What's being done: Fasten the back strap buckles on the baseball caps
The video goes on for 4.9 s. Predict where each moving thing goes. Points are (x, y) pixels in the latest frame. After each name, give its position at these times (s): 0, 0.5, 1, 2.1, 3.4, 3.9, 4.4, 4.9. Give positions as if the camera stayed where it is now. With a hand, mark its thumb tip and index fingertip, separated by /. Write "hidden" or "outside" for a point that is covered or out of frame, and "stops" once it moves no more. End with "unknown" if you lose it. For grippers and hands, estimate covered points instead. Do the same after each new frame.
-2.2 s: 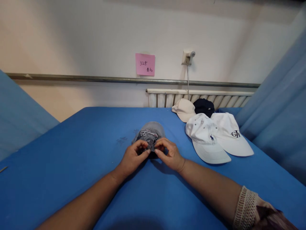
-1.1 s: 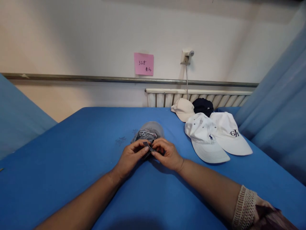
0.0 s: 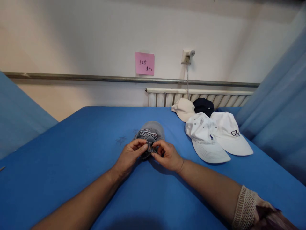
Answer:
left hand: (149, 146)/(148, 144) (149, 146)/(149, 145) (150, 147)/(148, 150) (151, 151)/(148, 155) (151, 151)/(147, 156) (151, 150)/(148, 154) (152, 149)/(148, 153) (150, 146)/(150, 147)

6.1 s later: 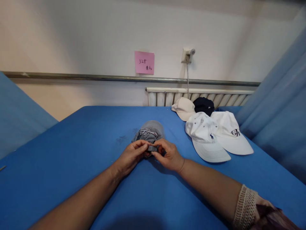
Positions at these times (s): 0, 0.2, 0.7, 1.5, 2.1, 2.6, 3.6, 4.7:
left hand: (150, 146)/(150, 147) (150, 147)/(150, 147) (151, 150)/(149, 148) (151, 149)/(150, 149) (152, 148)/(149, 150) (150, 146)/(150, 151) (153, 153)/(154, 147) (152, 154)/(153, 150)

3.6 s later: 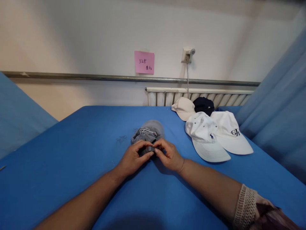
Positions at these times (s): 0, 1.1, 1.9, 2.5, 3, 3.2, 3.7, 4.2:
left hand: (153, 153)/(154, 147) (153, 154)/(153, 150) (151, 151)/(151, 147) (151, 148)/(152, 145) (153, 152)/(151, 148) (153, 153)/(152, 148) (152, 152)/(152, 152) (151, 156)/(152, 157)
right hand: (156, 151)/(154, 148) (158, 150)/(155, 149) (162, 142)/(160, 140) (158, 145)/(156, 144) (158, 147)/(156, 146) (158, 148)/(156, 146) (158, 151)/(156, 150) (158, 150)/(153, 148)

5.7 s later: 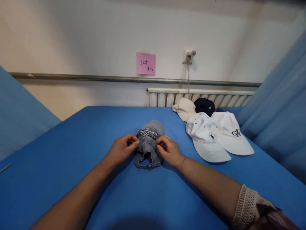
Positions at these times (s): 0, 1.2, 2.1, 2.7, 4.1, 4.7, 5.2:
gray baseball cap with white lettering: (149, 143) (149, 143) (144, 144) (156, 149) (151, 154) (145, 145) (152, 124)
left hand: (140, 143)/(139, 145) (142, 137)/(144, 135) (147, 122)/(153, 125) (141, 127)/(147, 129) (150, 134)/(150, 129) (143, 120)/(140, 120) (158, 100)/(154, 98)
right hand: (159, 146)/(157, 144) (160, 146)/(159, 147) (177, 135)/(174, 131) (171, 140)/(170, 136) (167, 152)/(167, 152) (166, 149)/(166, 147) (165, 142)/(165, 146)

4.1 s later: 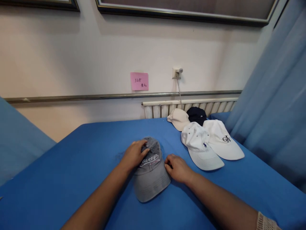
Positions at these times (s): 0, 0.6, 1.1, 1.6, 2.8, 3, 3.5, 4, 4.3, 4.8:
gray baseball cap with white lettering: (151, 169) (144, 161) (149, 140) (167, 132) (167, 133) stops
left hand: (148, 149)/(148, 144) (141, 137)/(138, 137) (153, 119)/(150, 117) (165, 114)/(164, 113) (167, 117)/(167, 117) (166, 118)/(166, 118) (157, 163)/(155, 168) (153, 168)/(154, 170) (141, 156)/(136, 139) (120, 141)/(71, 126)
right hand: (166, 166)/(166, 165) (165, 162)/(165, 161) (163, 156)/(163, 160) (174, 144)/(178, 147) (173, 148)/(172, 148) (171, 149)/(170, 149) (163, 156)/(165, 157) (165, 159)/(166, 156) (175, 149)/(181, 132) (187, 140)/(223, 121)

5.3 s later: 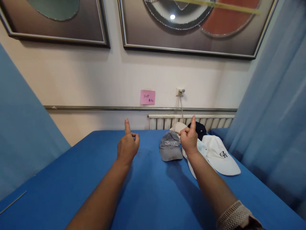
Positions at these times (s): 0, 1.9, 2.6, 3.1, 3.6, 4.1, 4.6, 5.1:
gray baseball cap with white lettering: (171, 146) (171, 146) (157, 157) (159, 156) (159, 160) (156, 160) (157, 157) (157, 157)
left hand: (137, 135)/(124, 120) (145, 162)/(147, 161) (142, 150)/(146, 152) (147, 153)/(152, 150) (153, 161)/(153, 157) (150, 164)/(149, 159) (152, 164)/(153, 159) (150, 163)/(153, 161)
right hand: (184, 133)/(195, 117) (177, 157)/(180, 158) (171, 156)/(173, 157) (150, 165)/(153, 150) (159, 155)/(157, 156) (160, 157)/(161, 154) (154, 163)/(153, 157) (155, 164)/(152, 160)

